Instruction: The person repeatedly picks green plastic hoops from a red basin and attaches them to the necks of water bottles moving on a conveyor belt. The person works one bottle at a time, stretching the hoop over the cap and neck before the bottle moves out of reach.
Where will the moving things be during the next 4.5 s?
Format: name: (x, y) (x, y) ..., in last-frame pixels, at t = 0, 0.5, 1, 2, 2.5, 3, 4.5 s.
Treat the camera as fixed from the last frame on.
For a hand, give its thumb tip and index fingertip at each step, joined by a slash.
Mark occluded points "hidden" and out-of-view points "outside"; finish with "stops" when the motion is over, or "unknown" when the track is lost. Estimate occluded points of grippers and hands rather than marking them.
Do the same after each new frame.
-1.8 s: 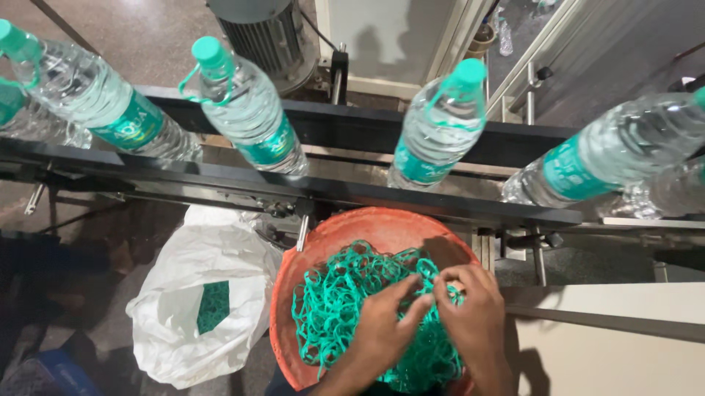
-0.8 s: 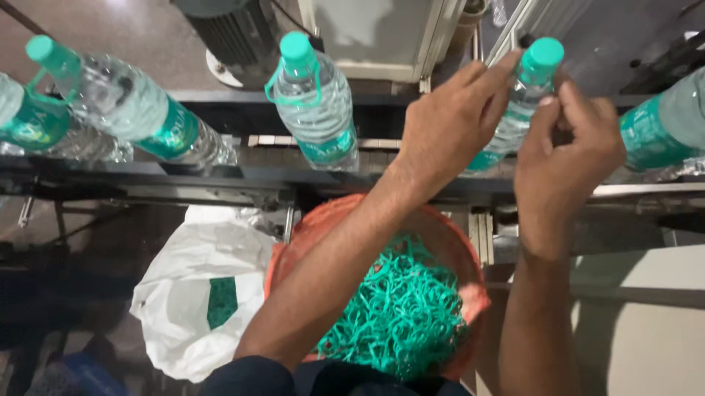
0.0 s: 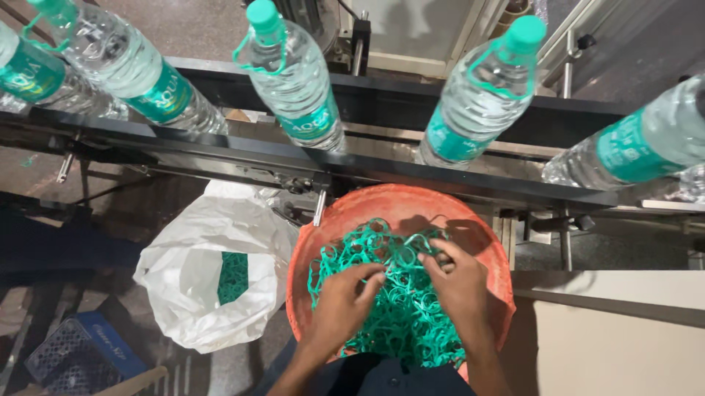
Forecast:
green plastic hoop: (416, 249) (448, 272) outside (19, 68) stops
left hand: (382, 276)/(380, 267) (435, 253)/(446, 267) (618, 80)/(621, 44) (377, 197)/(384, 184) (405, 268)/(403, 245) (434, 242)/(428, 235) (395, 297)/(398, 286)
right hand: (419, 252)/(431, 237) (447, 291)/(455, 275) (648, 101)/(667, 82) (421, 222)/(425, 189) (420, 247)/(423, 216) (469, 228)/(470, 207) (440, 259)/(445, 248)

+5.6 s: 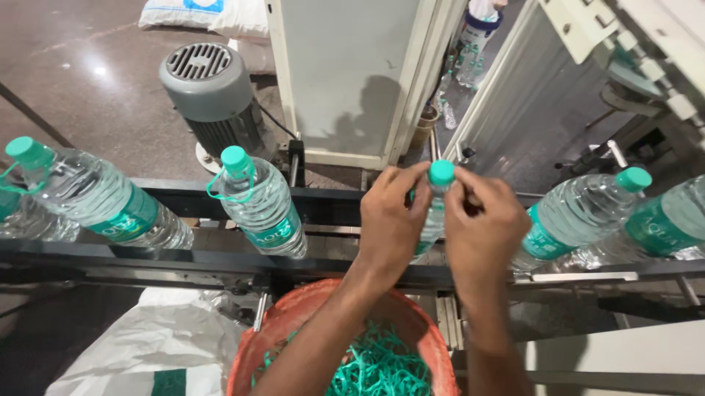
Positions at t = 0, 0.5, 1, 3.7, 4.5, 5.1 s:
green plastic hoop: (438, 187) (191, 196) (191, 196) (191, 196) (191, 196) hidden
left hand: (428, 178)/(428, 153) (335, 303)/(338, 290) outside/(371, 395) unknown
right hand: (456, 180)/(464, 160) (377, 324)/(375, 311) (390, 349)/(402, 326) (423, 249)/(423, 238) (437, 256)/(436, 246) (424, 343)/(424, 327)

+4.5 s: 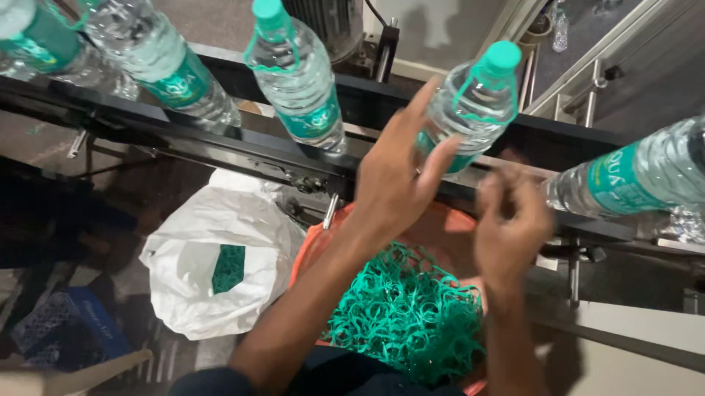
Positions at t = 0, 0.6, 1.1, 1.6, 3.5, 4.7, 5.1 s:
green plastic hoop: hidden (431, 274) (674, 146) (397, 66) stops
green bottle label: hidden hidden hidden hidden hidden (627, 176) (611, 178)
left hand: (443, 151)/(432, 108) (420, 283)/(424, 260) (601, 154)/(605, 128) (542, 155)/(541, 116) (561, 188)/(563, 167) (490, 275)/(492, 263) (495, 266)/(498, 255)
right hand: (483, 193)/(486, 179) (434, 292)/(439, 274) (640, 166)/(657, 150) (572, 189)/(584, 174) (502, 250)/(503, 242) (635, 185)/(680, 176) (613, 183)/(628, 184)

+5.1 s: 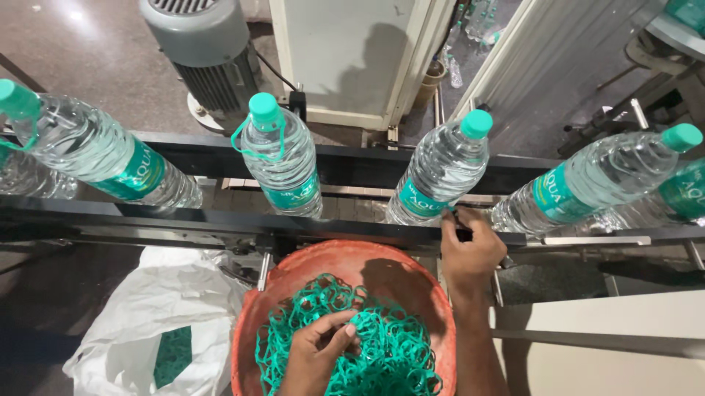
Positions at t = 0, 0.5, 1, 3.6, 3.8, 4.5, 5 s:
green plastic hoop: (359, 324) (351, 324) (351, 318) hidden hidden (262, 125) (227, 136)
green bottle label: (446, 209) (450, 193) (409, 190) hidden hidden hidden hidden
right hand: (448, 214)/(461, 213) (476, 210)/(483, 203) (430, 208)/(435, 205) (113, 116)/(107, 49) (150, 149)/(119, 65) (277, 113)/(269, 94) (341, 275)/(338, 260)

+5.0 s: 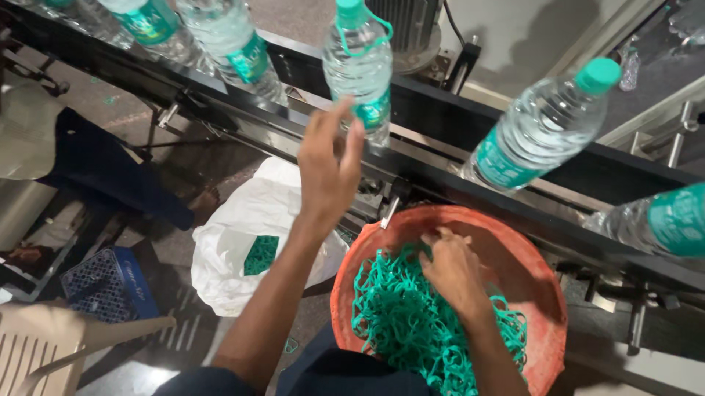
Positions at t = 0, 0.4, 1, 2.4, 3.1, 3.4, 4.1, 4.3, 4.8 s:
green plastic hoop: hidden (448, 247) (488, 123) (442, 98) stops
green plastic hoop: hidden hidden hidden (457, 263) (556, 166) (536, 125) (518, 118) stops
left hand: (364, 121)/(359, 98) (430, 262)/(432, 242) (466, 126)/(463, 113) (443, 239)/(442, 227) (517, 160)/(519, 139) (513, 113)/(513, 94) (484, 211)/(483, 200) (483, 255)/(481, 247) (528, 302)/(525, 288)
right hand: (413, 246)/(414, 228) (459, 247)/(456, 243) (490, 146)/(504, 120) (431, 260)/(438, 253) (542, 168)/(543, 151) (530, 108)/(531, 95) (479, 278)/(487, 228) (494, 285)/(503, 236) (532, 307)/(531, 288)

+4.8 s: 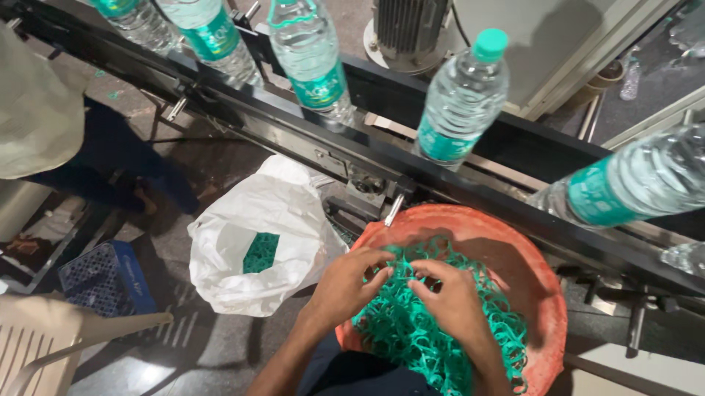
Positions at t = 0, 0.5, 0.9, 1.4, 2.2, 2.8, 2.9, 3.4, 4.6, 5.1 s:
green plastic hoop: (401, 268) (461, 254) (436, 201) (462, 50) (466, 72) (466, 72) (466, 72) hidden hidden hidden
green plastic hoop: hidden hidden hidden hidden (578, 152) (621, 129) (633, 126) (649, 158) (649, 158) hidden
left hand: (392, 274)/(394, 257) (455, 230)/(466, 237) (443, 157)/(437, 178) (448, 51)/(454, 67) (591, 146)/(592, 122) (649, 112)/(653, 81) (661, 113)/(675, 86) (683, 192)/(694, 161) outside outside
right hand: (408, 283)/(411, 261) (469, 265)/(466, 246) (480, 234)/(487, 226) (475, 73)/(483, 37) (598, 176)/(590, 147) (674, 114)/(679, 93) (665, 120)/(680, 91) (604, 334)/(609, 318) outside outside

